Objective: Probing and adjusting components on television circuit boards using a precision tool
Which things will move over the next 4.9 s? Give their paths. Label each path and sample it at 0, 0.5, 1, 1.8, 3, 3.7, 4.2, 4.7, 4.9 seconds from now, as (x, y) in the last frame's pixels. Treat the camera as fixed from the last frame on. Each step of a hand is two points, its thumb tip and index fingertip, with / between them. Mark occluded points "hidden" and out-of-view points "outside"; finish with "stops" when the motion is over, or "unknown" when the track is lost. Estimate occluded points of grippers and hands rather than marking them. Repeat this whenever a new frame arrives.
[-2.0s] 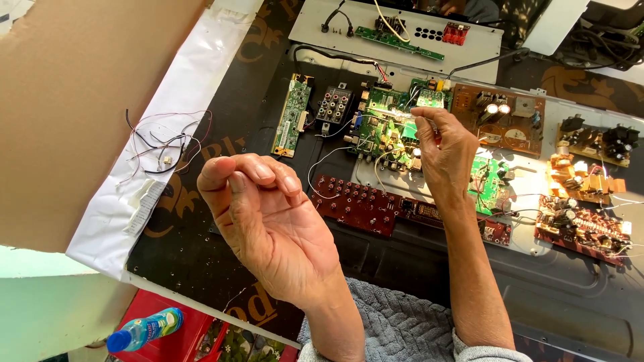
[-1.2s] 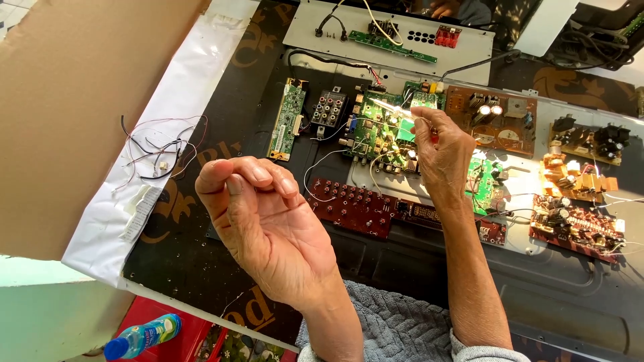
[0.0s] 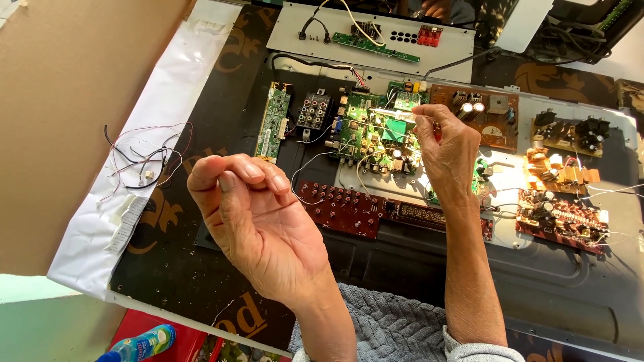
clear-handled tester screwdriver: (402, 116) (413, 118) (412, 118) (407, 121) (406, 118) (407, 118) (407, 117) (413, 109) (426, 101)
right hand: (417, 116)/(414, 112) (429, 114)/(424, 113) (426, 112)/(422, 113) (421, 115)/(417, 116) (419, 115)/(416, 113) (422, 114)/(416, 113) (423, 113)/(418, 110) (431, 106)/(425, 104) (446, 102)/(441, 98)

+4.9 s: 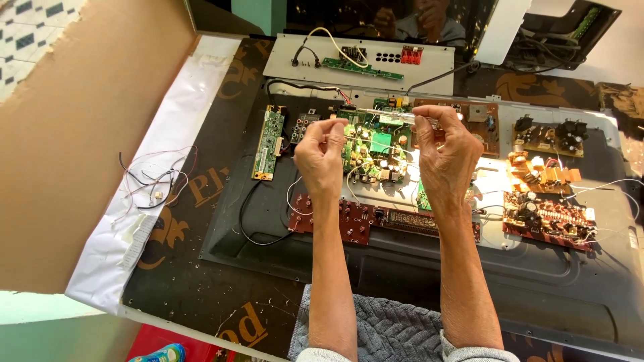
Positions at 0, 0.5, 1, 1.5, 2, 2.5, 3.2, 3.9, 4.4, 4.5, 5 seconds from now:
clear-handled tester screwdriver: (401, 117) (426, 104) (430, 103) (431, 104) (429, 107) (425, 110) (434, 108) stops
left hand: (337, 123)/(342, 120) (353, 116)/(355, 116) (353, 131)/(349, 128) (351, 131)/(351, 130) (352, 129)/(353, 129) (352, 127)/(353, 126) (353, 130)/(356, 123) (350, 127)/(352, 128) (351, 126)/(356, 127) stops
right hand: (420, 117)/(415, 113) (450, 105)/(444, 97) (453, 105)/(448, 94) (451, 107)/(447, 97) (448, 108)/(443, 100) (444, 109)/(439, 101) (452, 108)/(447, 100) stops

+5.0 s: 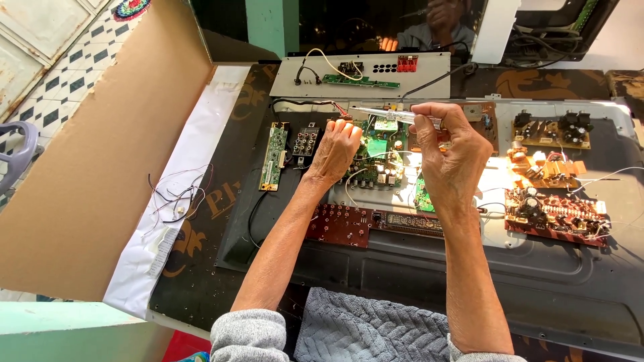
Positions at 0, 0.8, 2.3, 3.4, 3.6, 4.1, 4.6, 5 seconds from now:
clear-handled tester screwdriver: (401, 116) (404, 115) (391, 126) (350, 191) (343, 196) (343, 185) (361, 176) (367, 168)
left hand: (349, 138)/(355, 140) (350, 137)/(354, 138) (286, 361)/outside (274, 161)/(276, 165) (278, 143)/(283, 148) (296, 167)/(298, 172) (320, 200)/(317, 203) (323, 194)/(327, 196)
right hand: (420, 114)/(414, 108) (422, 114)/(416, 108) (411, 120)/(405, 120) (360, 185)/(355, 182) (352, 190)/(345, 188) (356, 180)/(351, 177) (371, 167)/(369, 166) (372, 162)/(375, 160)

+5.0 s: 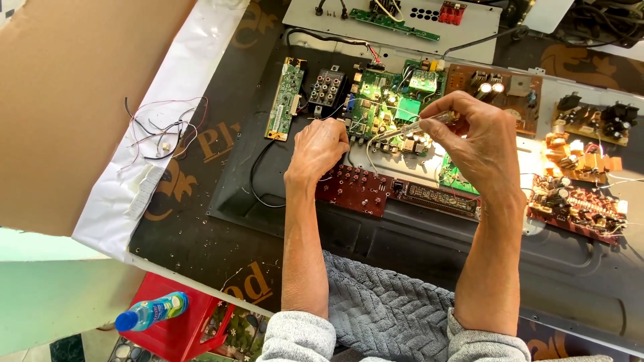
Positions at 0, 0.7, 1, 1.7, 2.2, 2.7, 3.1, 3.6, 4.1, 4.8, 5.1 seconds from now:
clear-handled tester screwdriver: (413, 128) (417, 124) (416, 124) (413, 129) (407, 129) (398, 130) (410, 122) (425, 115) (436, 112) (454, 117) (455, 116)
left hand: (340, 149)/(344, 152) (346, 148)/(346, 151) (347, 147)/(345, 151) (350, 148)/(343, 153) (352, 149)/(343, 153) (353, 148)/(344, 152) (354, 146)/(344, 144) (351, 145)/(342, 142) (351, 143)/(343, 145) (395, 136)/(406, 132) (391, 140)/(410, 136)
right hand: (420, 121)/(423, 119) (426, 115)/(430, 114) (422, 116)/(426, 115) (417, 123)/(421, 122) (407, 124)/(410, 121) (399, 124)/(402, 120) (413, 111)/(421, 110) (425, 103)/(431, 103) (438, 99)/(446, 99) (459, 97)/(464, 100) (461, 98)/(466, 102)

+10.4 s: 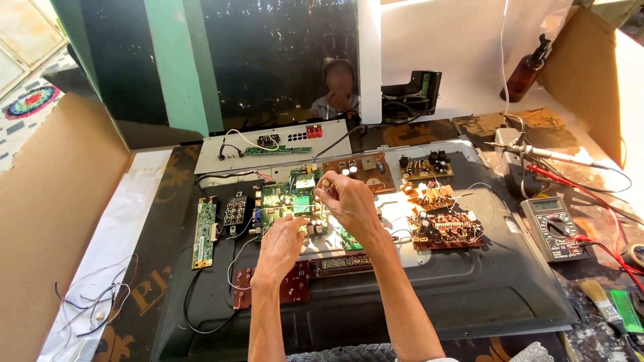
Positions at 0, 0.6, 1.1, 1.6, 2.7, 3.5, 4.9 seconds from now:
clear-handled tester screwdriver: (322, 194) (320, 195) (320, 196) (320, 198) (473, 281) (527, 350) (406, 190)
left hand: (301, 235)/(309, 227) (303, 234)/(309, 226) (304, 231)/(309, 225) (307, 224)/(305, 226) (305, 221)/(304, 221) (296, 208)/(291, 206) (319, 212)/(320, 208)
right hand: (319, 192)/(319, 192) (316, 193)/(319, 194) (317, 194)/(320, 195) (314, 196)/(320, 195) (467, 290)/(479, 289) (516, 356)/(523, 345) (393, 160)/(389, 181)

